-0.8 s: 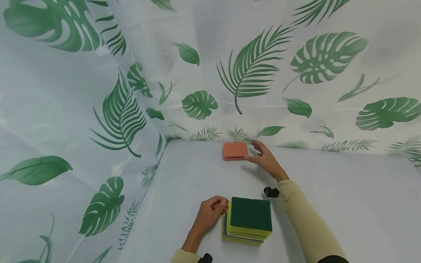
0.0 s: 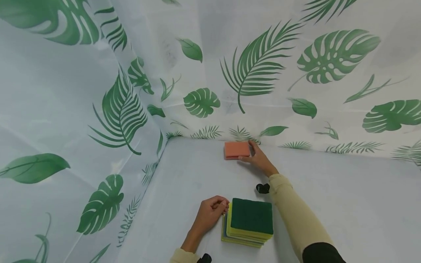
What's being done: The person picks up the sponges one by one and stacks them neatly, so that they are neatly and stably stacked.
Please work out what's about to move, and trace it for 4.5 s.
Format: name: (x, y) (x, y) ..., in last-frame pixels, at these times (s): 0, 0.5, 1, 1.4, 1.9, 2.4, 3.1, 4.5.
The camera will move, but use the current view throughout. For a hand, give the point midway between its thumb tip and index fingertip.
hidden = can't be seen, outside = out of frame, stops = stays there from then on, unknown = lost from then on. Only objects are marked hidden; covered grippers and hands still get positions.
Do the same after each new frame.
orange sponge: (237, 150) (237, 151) (241, 152) (251, 155) (259, 155) (268, 161) (265, 198) (257, 209)
right hand: (251, 148) (250, 150) (254, 152) (265, 156) (274, 156) (283, 164) (282, 199) (306, 204)

